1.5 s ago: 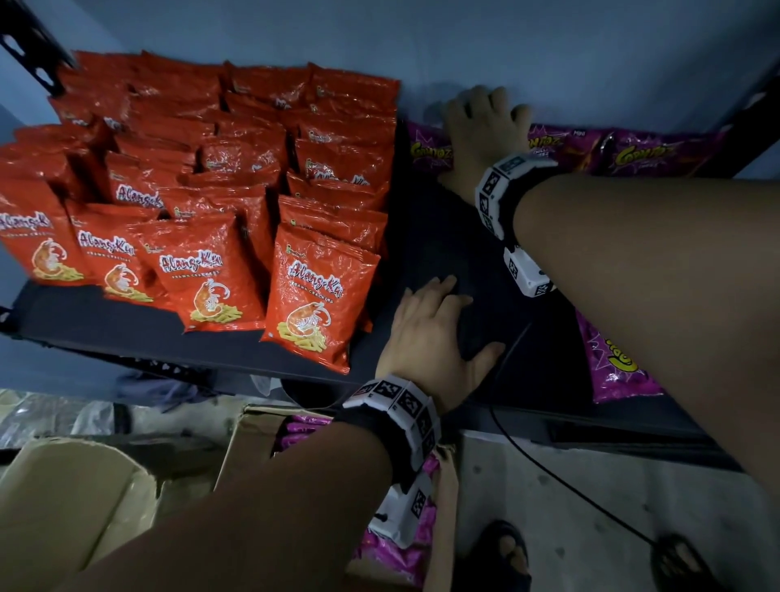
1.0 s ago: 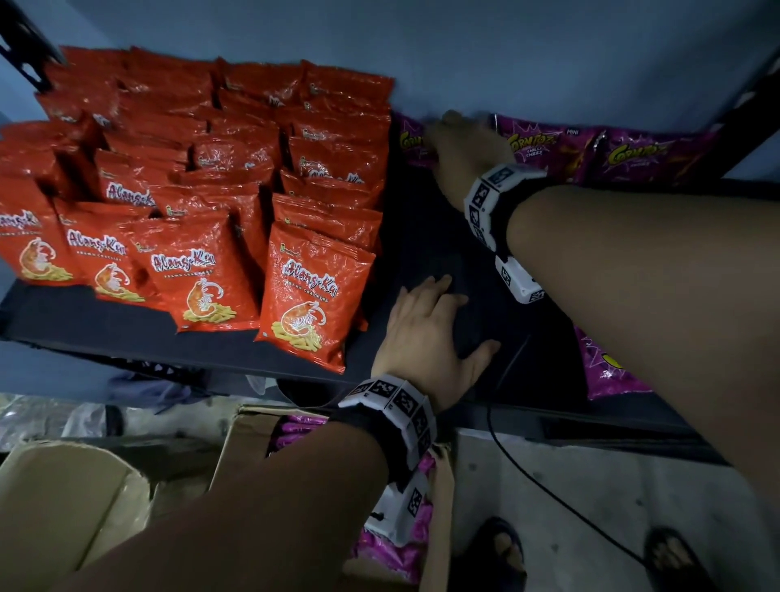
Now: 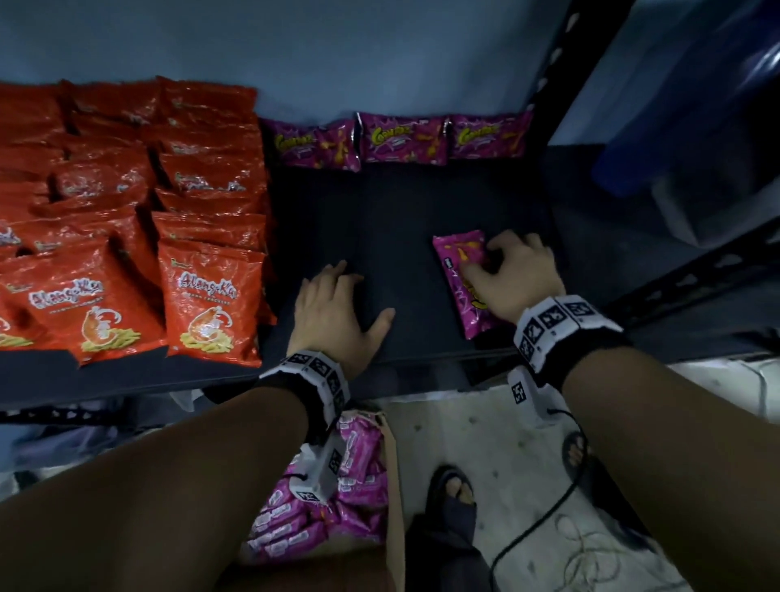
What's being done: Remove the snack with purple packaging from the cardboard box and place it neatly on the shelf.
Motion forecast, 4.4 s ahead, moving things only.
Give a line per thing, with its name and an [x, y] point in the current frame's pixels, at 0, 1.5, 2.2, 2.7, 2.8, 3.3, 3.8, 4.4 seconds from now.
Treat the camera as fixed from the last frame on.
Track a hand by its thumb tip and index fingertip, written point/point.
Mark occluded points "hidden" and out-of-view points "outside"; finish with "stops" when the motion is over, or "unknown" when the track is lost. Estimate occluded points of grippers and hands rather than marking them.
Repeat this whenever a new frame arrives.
purple snack packet: [467, 281] [423, 241] [306, 158] [325, 166] stops
purple snack packet: hidden hidden hidden hidden hidden [295, 464] [323, 449] [329, 455]
left hand: [390, 309]/[357, 277] [389, 308]/[357, 280] [388, 309]/[360, 279] [366, 360]/[356, 353] [346, 419]/[334, 415] [256, 519]/[246, 504] [255, 459]/[246, 440] [247, 460]/[242, 453]
right hand: [466, 263]/[490, 248] [407, 242]/[420, 218] [317, 148]/[309, 134] [341, 228]/[363, 243] [328, 284]/[354, 304] [329, 480]/[341, 484] [322, 463]/[340, 447] [333, 458]/[341, 458]

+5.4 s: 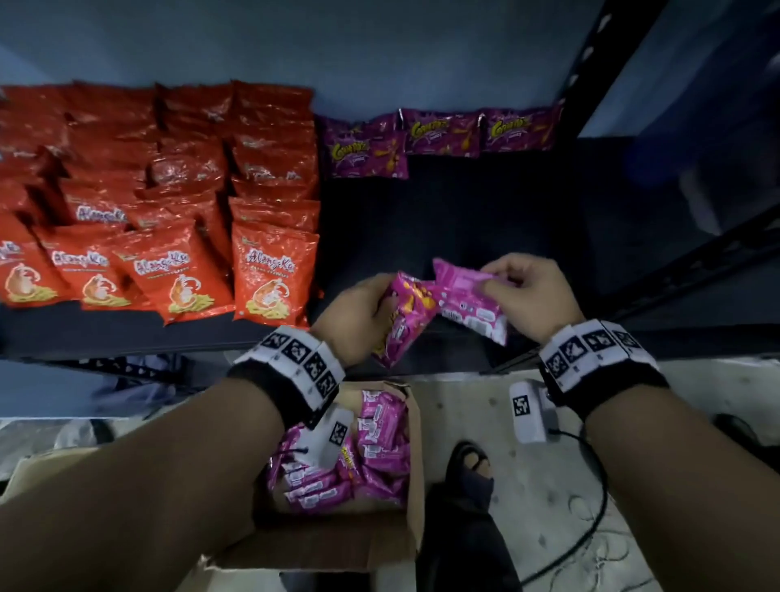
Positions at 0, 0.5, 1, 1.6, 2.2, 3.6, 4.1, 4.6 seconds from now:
purple snack packet: [406, 315] [418, 253] [417, 248] [416, 255] [411, 264] [402, 193] [398, 186] [395, 179]
purple snack packet: [470, 300] [465, 257] [463, 253] [474, 240] [482, 266] [457, 169] [444, 157] [433, 146]
left hand: [394, 299]/[403, 287] [428, 255]/[415, 231] [422, 264]/[410, 229] [418, 270]/[403, 235] [410, 283]/[384, 251] [393, 187]/[384, 170] unknown
right hand: [480, 288]/[476, 284] [478, 254]/[486, 226] [464, 268]/[473, 229] [474, 252]/[485, 219] [490, 279]/[481, 254] [450, 178]/[456, 161] unknown

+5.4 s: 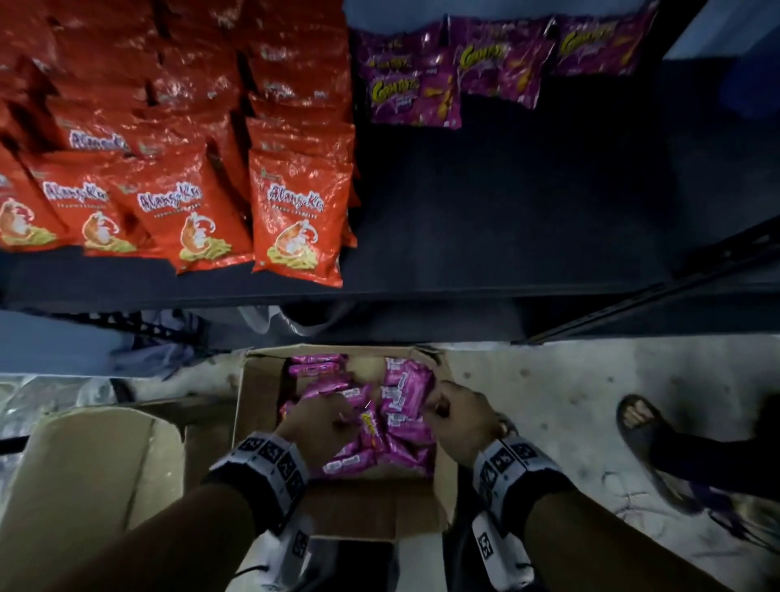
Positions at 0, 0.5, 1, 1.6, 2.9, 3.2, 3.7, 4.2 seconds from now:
purple snack packet: [327, 387] [334, 382] [338, 381] [339, 400] [489, 232] [509, 216] [506, 217] [498, 221]
purple snack packet: [414, 387] [414, 381] [413, 373] [404, 383] [573, 209] [555, 210] [569, 218] [582, 211]
left hand: [366, 424]/[357, 423] [332, 409]/[325, 387] [336, 386]/[333, 383] [332, 397]/[317, 394] [469, 219]/[447, 192] [520, 218]/[498, 175] [519, 216]/[498, 173] [508, 222]/[492, 176]
right hand: [423, 410]/[426, 414] [390, 391]/[421, 386] [403, 393]/[420, 389] [384, 398]/[394, 391] [556, 224]/[606, 182] [553, 223]/[578, 171] [562, 256]/[596, 218] [612, 208]/[602, 200]

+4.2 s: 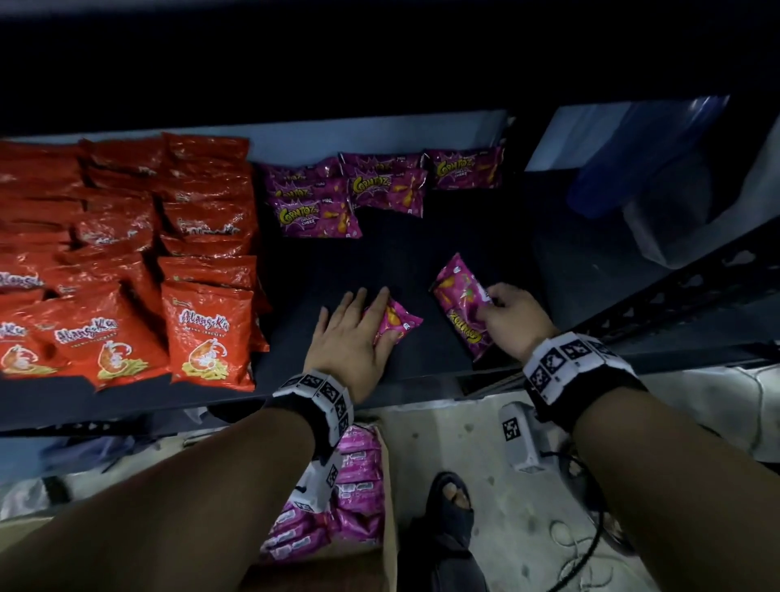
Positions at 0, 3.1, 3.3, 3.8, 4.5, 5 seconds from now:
purple snack packet: [392, 321] [333, 233] [313, 236] stops
purple snack packet: [464, 305] [376, 202] [396, 205] stops
purple snack packet: hidden hidden hidden hidden [273, 478] [303, 472]
left hand: [395, 327]/[382, 286] [330, 247]/[326, 236] [342, 312]/[336, 305] [243, 492]/[239, 493] [287, 489]/[277, 466] [300, 480]/[297, 466]
right hand: [480, 308]/[474, 300] [396, 219]/[385, 207] [380, 292]/[382, 290] [314, 478]/[320, 480] [326, 449]/[338, 446] [347, 437]/[346, 416]

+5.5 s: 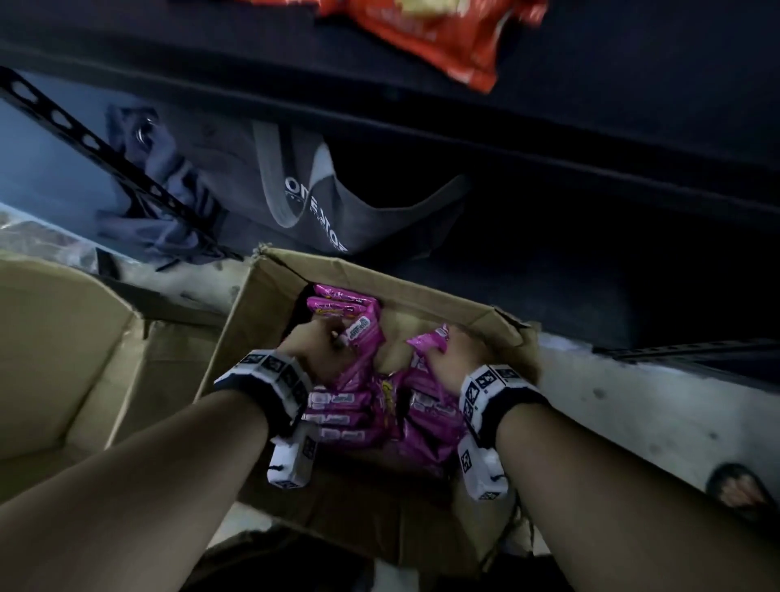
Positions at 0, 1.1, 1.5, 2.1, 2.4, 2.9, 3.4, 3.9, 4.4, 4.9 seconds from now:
purple snack packet: [357, 338] outside outside outside outside outside outside outside outside outside
purple snack packet: [430, 344] outside outside outside outside outside outside outside outside outside
left hand: [352, 347]/[352, 337] [752, 8]/outside outside [756, 58]/outside [749, 65]/outside [741, 64]/outside [751, 60]/outside outside outside outside
right hand: [417, 336]/[436, 341] outside outside outside outside outside outside outside outside outside

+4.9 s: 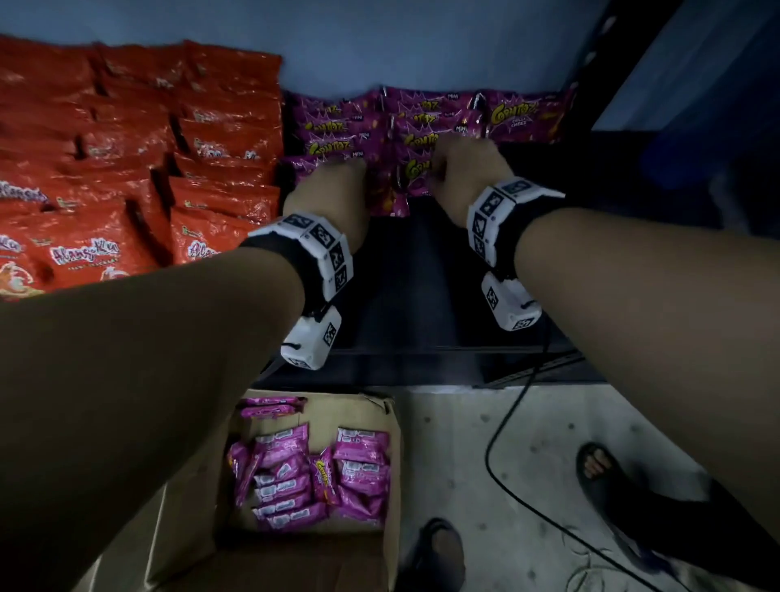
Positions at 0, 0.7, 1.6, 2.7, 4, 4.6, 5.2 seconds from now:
purple snack packet: [380, 195] [352, 195] stops
purple snack packet: [424, 172] [443, 171] stops
purple snack packet: [323, 476] [323, 476] [295, 464] [319, 404] [413, 273] [391, 276] [387, 279]
purple snack packet: [362, 443] [362, 443] [335, 449] [371, 432] [456, 300] [462, 295] [470, 266]
left hand: [355, 199]/[357, 186] [316, 415]/[308, 415] [292, 469]/[288, 458] [311, 413]/[294, 418] [423, 282]/[404, 238] [386, 292]/[361, 257] [380, 297]/[350, 261]
right hand: [436, 172]/[438, 163] [364, 394]/[364, 396] [309, 461]/[331, 451] [367, 409]/[367, 398] [468, 279]/[494, 247] [441, 301]/[508, 266] [459, 284]/[497, 252]

